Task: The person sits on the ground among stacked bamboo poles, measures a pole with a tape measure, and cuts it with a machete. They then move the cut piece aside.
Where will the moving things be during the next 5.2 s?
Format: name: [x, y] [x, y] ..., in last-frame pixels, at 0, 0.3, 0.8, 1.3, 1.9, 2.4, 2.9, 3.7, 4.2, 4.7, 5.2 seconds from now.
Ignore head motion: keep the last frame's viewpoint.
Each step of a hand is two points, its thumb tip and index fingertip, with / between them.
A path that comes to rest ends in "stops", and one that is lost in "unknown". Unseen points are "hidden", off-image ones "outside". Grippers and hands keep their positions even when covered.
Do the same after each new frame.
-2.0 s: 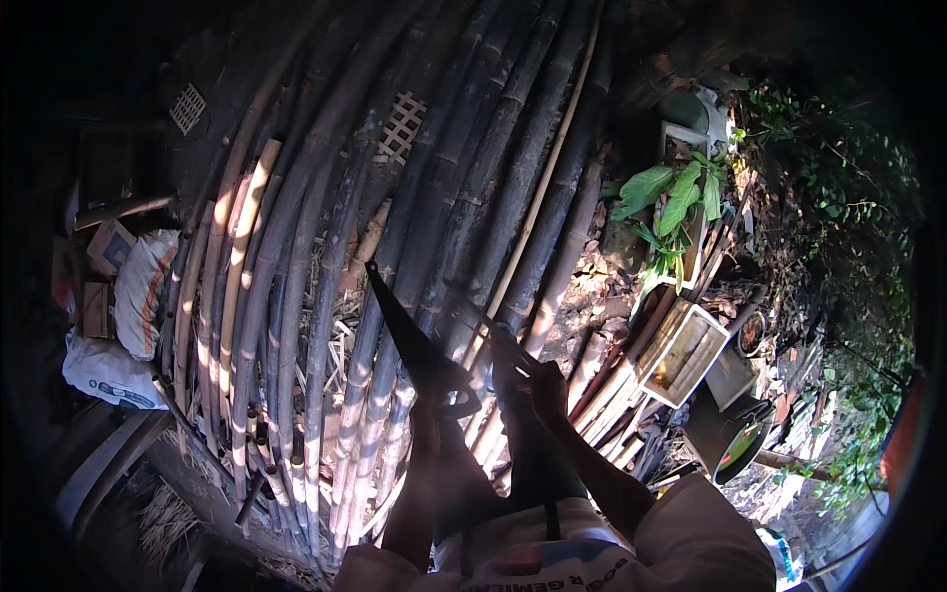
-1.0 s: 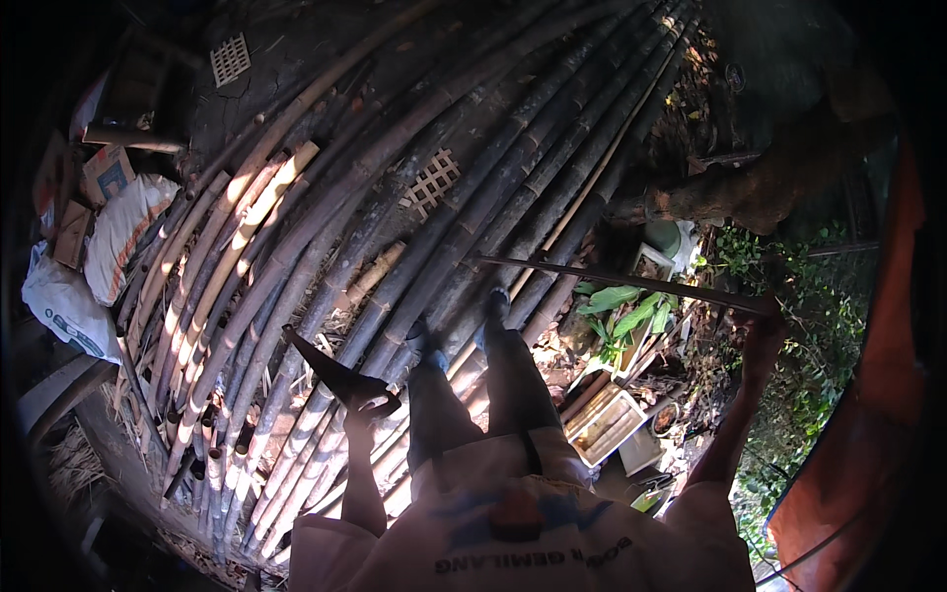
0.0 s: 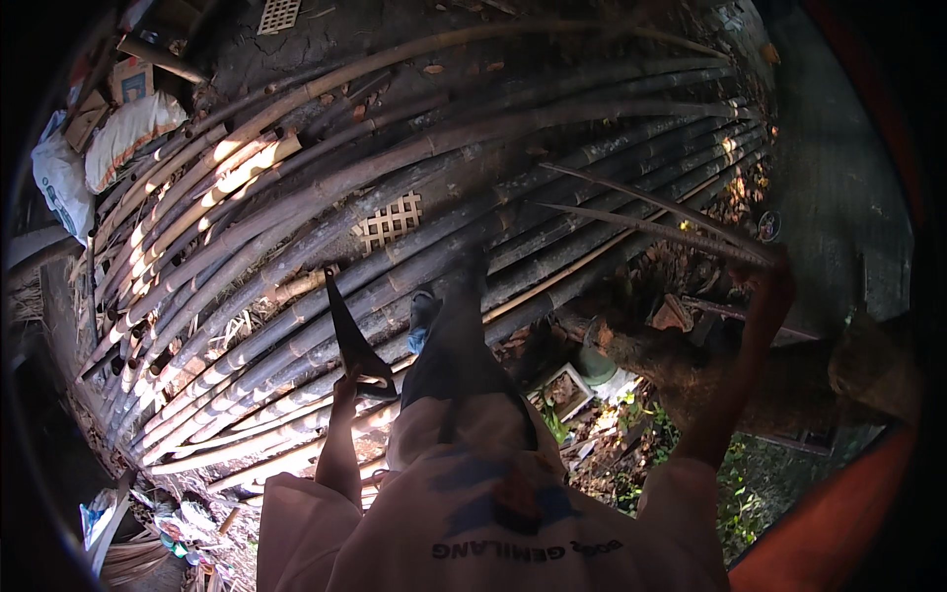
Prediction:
hand saw: [351, 337] [399, 304] [457, 231] [449, 227] [446, 213] [449, 189] [444, 156] [582, 188] stops
tape measure: [767, 266] [762, 232] [694, 214] [599, 216] [542, 205] [524, 197] [569, 251] [562, 273] [561, 255] [566, 256] [571, 235]
left hand: [358, 365]/[364, 372] [398, 343]/[388, 352] [449, 267]/[442, 281] [442, 271]/[438, 283] [444, 297]/[433, 297] [422, 269]/[409, 267] [406, 225]/[391, 223] [508, 203]/[508, 194] [458, 148]/[454, 120] [450, 158]/[446, 132] [452, 160]/[448, 135]
right hand: [769, 265]/[770, 242] [761, 228]/[753, 218] [692, 207]/[684, 208] [598, 203]/[588, 218] [537, 193]/[533, 202] [515, 190]/[524, 191] [569, 239]/[568, 241] [567, 263]/[565, 264] [565, 245]/[562, 246] [570, 246]/[566, 247] [574, 226]/[569, 228]

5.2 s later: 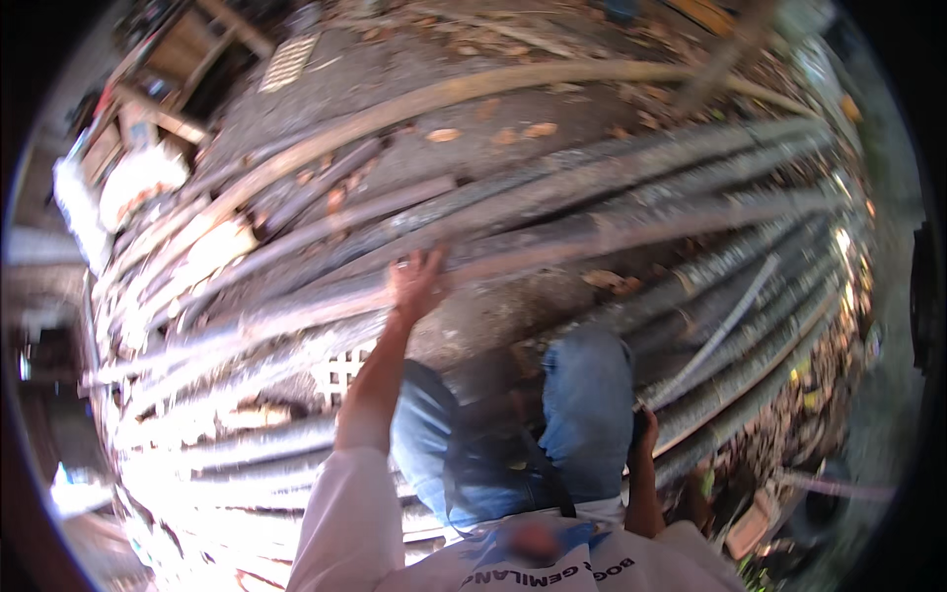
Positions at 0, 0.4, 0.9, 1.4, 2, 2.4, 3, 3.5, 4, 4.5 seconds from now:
tape measure: [641, 425] [645, 422] [649, 418] [597, 404] hidden hidden hidden hidden hidden hidden
thick purplish-brown bamboo pole: [496, 255] [496, 255] [546, 255] [559, 241] [591, 246] [559, 240] [553, 246] [544, 257] [531, 232] [498, 134]
left hand: [448, 292]/[442, 246] [456, 293]/[457, 258] [455, 298]/[453, 256] [421, 307]/[414, 253] [462, 300]/[461, 245] [453, 298]/[448, 245] [452, 302]/[451, 250] [430, 318]/[432, 263] [422, 290]/[422, 241] [412, 160]/[392, 140]
right hand: [649, 410]/[641, 412] [646, 401]/[629, 398] [633, 397]/[630, 404] [593, 387]/[597, 391] [647, 323]/[650, 323] [599, 219]/[606, 261] [599, 223]/[606, 257] [591, 236]/[584, 248] [586, 207]/[588, 217] [521, 159]/[559, 153]

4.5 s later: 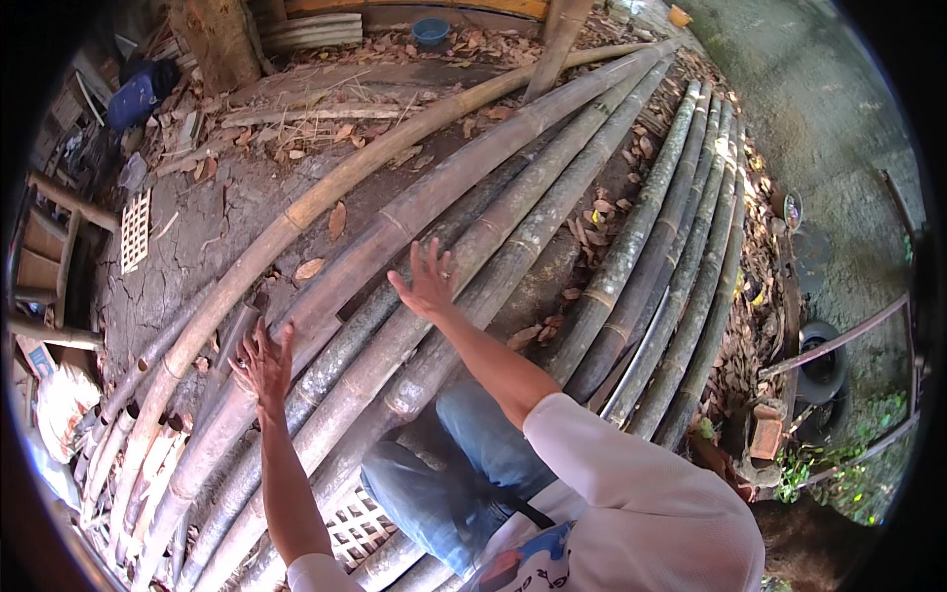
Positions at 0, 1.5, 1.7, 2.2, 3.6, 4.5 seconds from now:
thick purplish-brown bamboo pole: [355, 266] [235, 275] stops
pale pinkish-grey bamboo pole: [392, 343] [411, 325] [405, 330] [317, 338] stops
grey white-spotted bamboo pole: [436, 363] [436, 363] [436, 363] [436, 363] [486, 396] [440, 440]
left hand: [287, 330]/[258, 315] [308, 442]/[312, 472] [320, 430]/[317, 473] [374, 438]/[331, 464] [434, 470]/[402, 455] [492, 545]/[486, 535]
right hand: [389, 273]/[422, 241] [407, 332]/[420, 296] [414, 327]/[427, 291] [425, 324]/[430, 284] [472, 417]/[463, 389] [476, 406]/[464, 383]

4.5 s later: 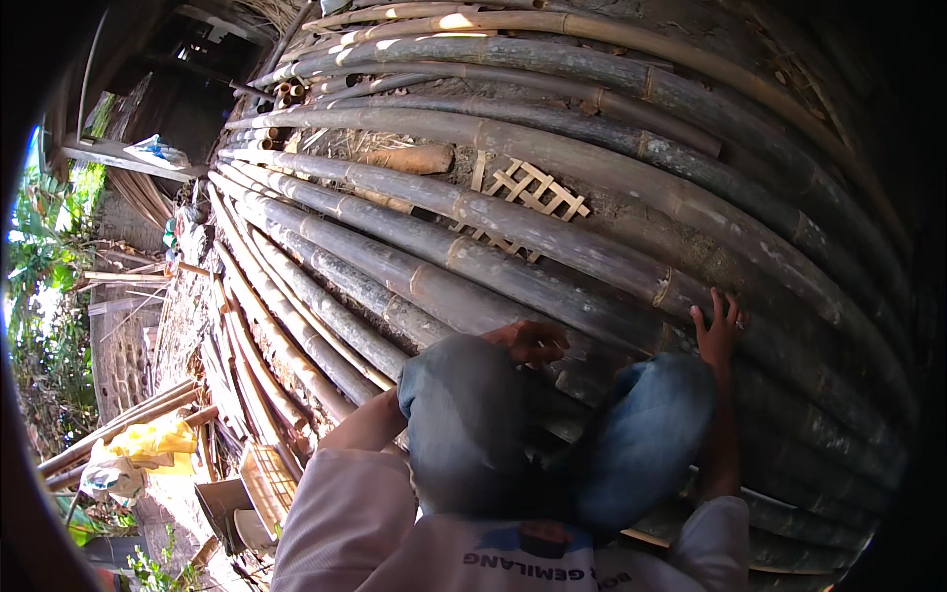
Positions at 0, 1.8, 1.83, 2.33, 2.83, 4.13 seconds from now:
grey white-spotted bamboo pole: [651, 281] [494, 194] [496, 195] [494, 190] [498, 191] [560, 208]
short tan bamboo log: [385, 198] [394, 201] [396, 202] [393, 196] [392, 195] [475, 221]
left hand: [561, 355]/[564, 350] [435, 214]/[428, 202] [435, 215]/[429, 204] [426, 210]/[421, 197] [423, 206]/[420, 196] [429, 219]/[434, 215]
right hand: [697, 309]/[718, 289] [508, 203]/[521, 177] [508, 204]/[521, 178] [507, 198]/[522, 176] [527, 221]/[512, 175] [501, 244]/[519, 216]

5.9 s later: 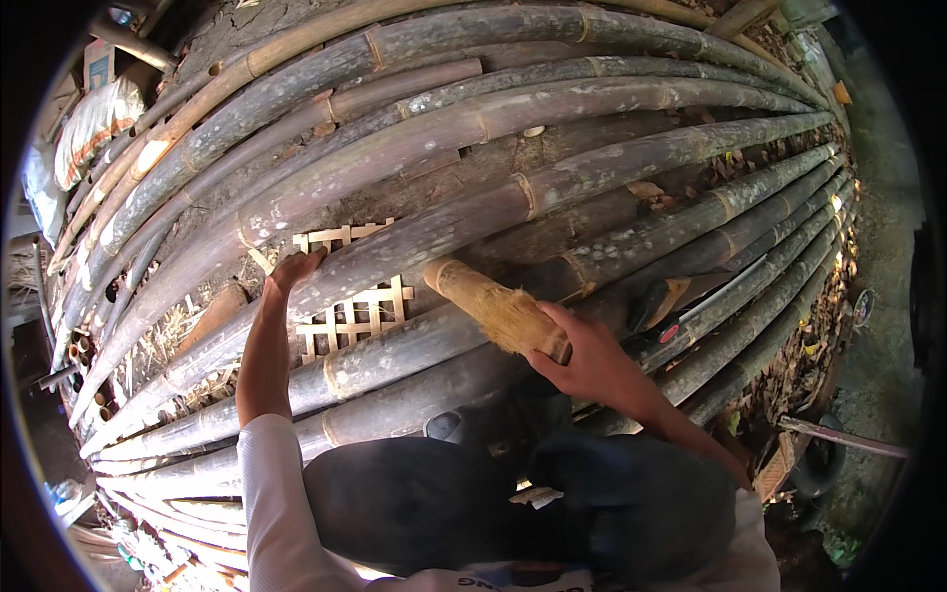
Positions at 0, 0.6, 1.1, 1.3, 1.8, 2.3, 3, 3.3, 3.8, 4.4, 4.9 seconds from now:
grey white-spotted bamboo pole: [429, 237] [441, 227] [455, 239] [460, 243] [467, 267] [473, 273] [436, 246] [468, 218] [485, 203] [471, 205] [508, 194]
short tan bamboo log: [496, 308] [522, 325] [531, 342] [529, 342] [526, 331] [539, 333] [400, 219] [427, 199] [418, 216] [442, 245] [442, 245]
left hand: [323, 254]/[319, 257] [336, 240]/[331, 251] [341, 257]/[346, 254] [352, 258]/[352, 265] [374, 273]/[369, 277] [378, 275]/[370, 284] [317, 261]/[315, 255] [340, 309]/[296, 246] [279, 337]/[252, 282] [273, 337]/[247, 279] [291, 347]/[263, 265]
right hand: [537, 354]/[547, 303] [536, 375]/[548, 324] [536, 388]/[556, 337] [541, 389]/[561, 343] [524, 368]/[552, 330] [532, 378]/[535, 341] [415, 300]/[434, 263] [434, 297]/[458, 255] [422, 292]/[460, 250] [643, 321]/[643, 313] [638, 326]/[677, 315]

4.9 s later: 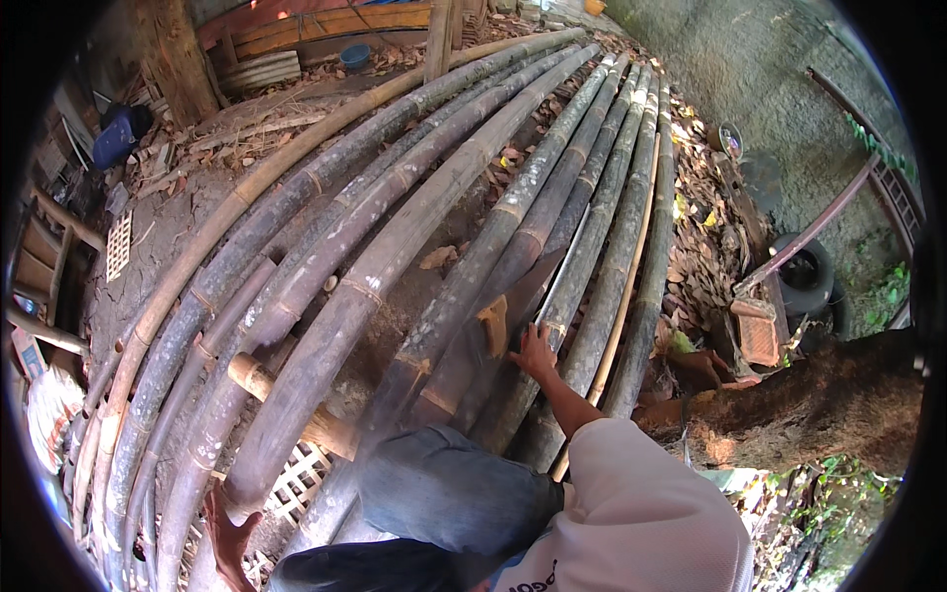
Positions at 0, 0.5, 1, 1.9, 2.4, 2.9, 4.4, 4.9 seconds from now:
tape measure: [533, 339] [553, 348] [391, 392] [528, 447] [581, 481] [578, 412] [565, 362] [610, 473]
left hand: [262, 525]/[213, 479] [270, 491]/[244, 459] [330, 338]/[345, 342] [186, 354]/[191, 349] [405, 354]/[414, 345] [406, 363]/[405, 357] [562, 244]/[567, 258] [591, 155]/[587, 164]
right hand: [507, 355]/[532, 321] [536, 361]/[563, 333] [392, 428]/[372, 361] [519, 456]/[505, 438] [574, 483]/[567, 473] [577, 390]/[574, 393] [560, 346]/[559, 339] [603, 466]/[605, 454]

